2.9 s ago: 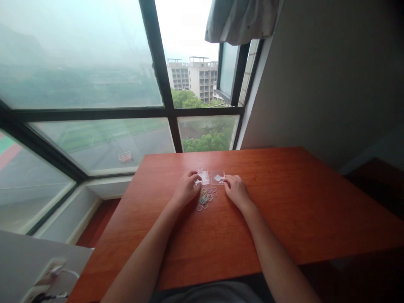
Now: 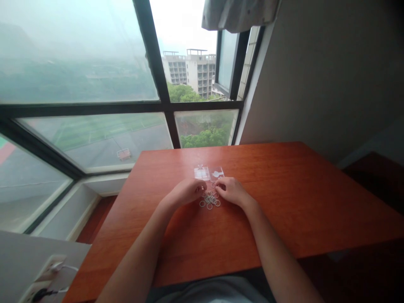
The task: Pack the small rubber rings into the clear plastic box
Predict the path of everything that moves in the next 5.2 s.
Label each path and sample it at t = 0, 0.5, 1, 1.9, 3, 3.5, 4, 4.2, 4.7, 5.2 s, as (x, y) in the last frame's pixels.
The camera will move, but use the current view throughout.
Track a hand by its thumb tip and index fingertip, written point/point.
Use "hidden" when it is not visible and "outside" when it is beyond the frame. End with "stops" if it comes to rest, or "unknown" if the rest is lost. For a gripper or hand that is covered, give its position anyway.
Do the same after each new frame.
small pale rubber ring: hidden hidden (204, 191) (205, 190) (206, 182) (194, 169) (195, 169) (196, 170) (197, 166) (198, 172)
left hand: (201, 191)/(204, 193) (199, 191)/(203, 191) (198, 189)/(199, 190) (198, 190)/(198, 190) (203, 186)/(206, 185) (193, 172)/(195, 172) (194, 170)/(194, 168) (195, 171)/(195, 169) (197, 166)/(198, 165) (196, 173)/(197, 173)
right hand: (218, 187)/(215, 188) (214, 193)/(211, 192) (217, 188)/(215, 189) (209, 191)/(207, 190) (209, 185)/(210, 188) (213, 182)/(211, 183) (209, 189)/(207, 189) (208, 192)/(204, 191) (209, 194)/(206, 195) (210, 190)/(209, 190)

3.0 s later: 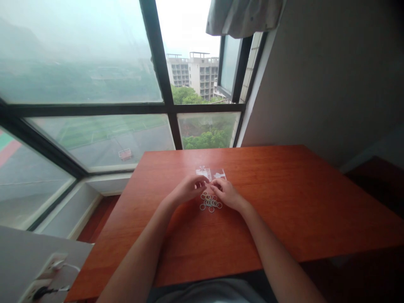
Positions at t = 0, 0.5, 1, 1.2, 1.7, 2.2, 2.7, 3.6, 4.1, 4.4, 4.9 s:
small pale rubber ring: (208, 183) (197, 170) (197, 171) (198, 171) (200, 167) (200, 173) hidden hidden hidden hidden hidden
small yellow rubber ring: hidden hidden hidden hidden (207, 195) (209, 189) (212, 180) (200, 170) (199, 172) (199, 172) hidden
small yellow rubber ring: hidden hidden hidden hidden hidden hidden hidden hidden (206, 199) (206, 198) (214, 177)
left hand: (205, 187)/(208, 186) (196, 173)/(197, 173) (196, 171)/(197, 170) (198, 172)/(197, 170) (199, 167)/(200, 167) (199, 174)/(199, 175) (206, 175)/(207, 174) (198, 170)/(199, 170) (196, 172)/(198, 171) (195, 171)/(197, 170) (204, 174)/(205, 173)
right hand: (211, 187)/(211, 189) (215, 184)/(213, 185) (211, 191)/(209, 190) (210, 193)/(205, 192) (211, 196)/(208, 196) (212, 191)/(210, 191) (214, 181)/(213, 182) (210, 193)/(209, 195) (210, 202)/(208, 201) (210, 200)/(207, 200) (217, 179)/(216, 179)

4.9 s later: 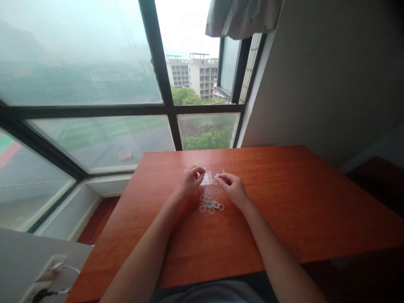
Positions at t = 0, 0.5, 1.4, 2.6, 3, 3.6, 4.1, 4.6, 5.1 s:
small yellow rubber ring: (214, 178) (214, 179) (197, 172) (199, 173) hidden hidden hidden hidden hidden
small pale rubber ring: hidden hidden hidden (208, 188) (216, 178) (200, 172) stops
left hand: (204, 175)/(206, 174) (213, 180)/(214, 181) (197, 171)/(197, 172) (198, 172)/(199, 173) (215, 181)/(217, 181) (200, 170)/(200, 171) (198, 171)/(198, 169) stops
right hand: (217, 180)/(216, 180) (218, 179)/(216, 179) (215, 182)/(213, 183) (210, 190)/(209, 191) (218, 179)/(216, 180) (216, 180)/(216, 180) (210, 193)/(209, 193) (210, 200)/(208, 200) (210, 200)/(208, 200)

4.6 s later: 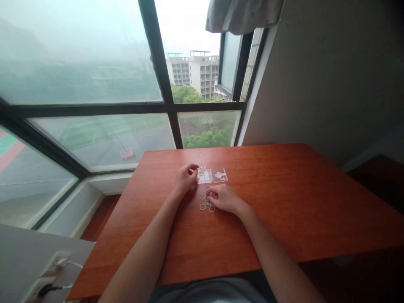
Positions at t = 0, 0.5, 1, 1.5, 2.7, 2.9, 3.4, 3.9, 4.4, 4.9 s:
small pale rubber ring: (206, 198) (206, 195) (215, 175) (209, 173) (199, 171) (199, 172) (199, 172) hidden hidden hidden
small pale rubber ring: hidden hidden hidden hidden (215, 198) (215, 198) (216, 196) (217, 179) (212, 175) (201, 172)
left hand: (197, 170)/(199, 168) (197, 170)/(199, 168) (201, 170)/(202, 169) (210, 173)/(209, 175) (197, 170)/(199, 169) (197, 170)/(198, 170) (198, 170)/(198, 170) (214, 181)/(214, 181) (210, 175)/(211, 176) (199, 171)/(200, 172)
right hand: (211, 198)/(208, 198) (210, 198)/(208, 198) (217, 178)/(218, 178) (218, 177)/(218, 177) (218, 196)/(214, 196) (219, 203)/(215, 202) (218, 196)/(217, 197) (220, 181)/(221, 180) stops

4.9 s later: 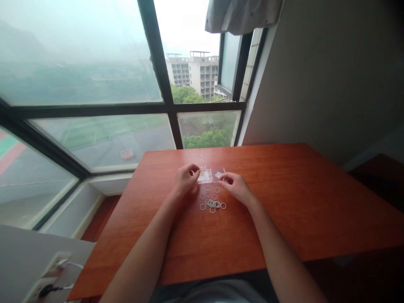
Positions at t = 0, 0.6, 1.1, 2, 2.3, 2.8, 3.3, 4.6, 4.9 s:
small white rubber ring: hidden (216, 202) (216, 201) (217, 177) (208, 174) (201, 173) stops
small white rubber ring: hidden hidden hidden hidden hidden hidden hidden (215, 203) (215, 189)
left hand: (199, 172)/(200, 172) (197, 170)/(198, 171) (198, 170)/(198, 172) (216, 178)/(216, 178) (208, 174)/(208, 174) (201, 172)/(200, 172) stops
right hand: (219, 182)/(220, 182) (220, 205)/(216, 203) (219, 202)/(216, 202) (220, 179)/(221, 179) (220, 179)/(221, 179) (221, 179)/(221, 179) (215, 193)/(214, 192) (218, 204)/(216, 205) (217, 190)/(217, 190)

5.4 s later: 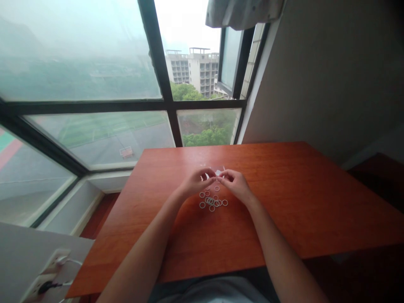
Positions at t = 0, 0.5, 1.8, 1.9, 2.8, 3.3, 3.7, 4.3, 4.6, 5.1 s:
small white rubber ring: (217, 178) (217, 178) (201, 172) (201, 172) (201, 172) (202, 172) hidden hidden hidden hidden
small white rubber ring: (218, 204) (218, 204) (218, 204) (218, 204) (218, 204) (217, 198) (214, 184) (210, 175) (199, 171) (199, 172)
left hand: (215, 179)/(216, 180) (217, 181)/(218, 182) (200, 170)/(201, 171) (200, 170)/(201, 171) (200, 171)/(201, 171) (200, 171)/(201, 171) (205, 172)/(205, 173) (210, 176)/(210, 178) (199, 169)/(198, 170) (199, 169)/(199, 170)
right hand: (218, 179)/(219, 179) (218, 180)/(219, 179) (216, 188)/(215, 187) (216, 192)/(213, 192) (219, 200)/(219, 200) (219, 196)/(219, 200) (216, 186)/(216, 186) (220, 179)/(219, 179) (222, 180)/(221, 180) (224, 201)/(222, 200)

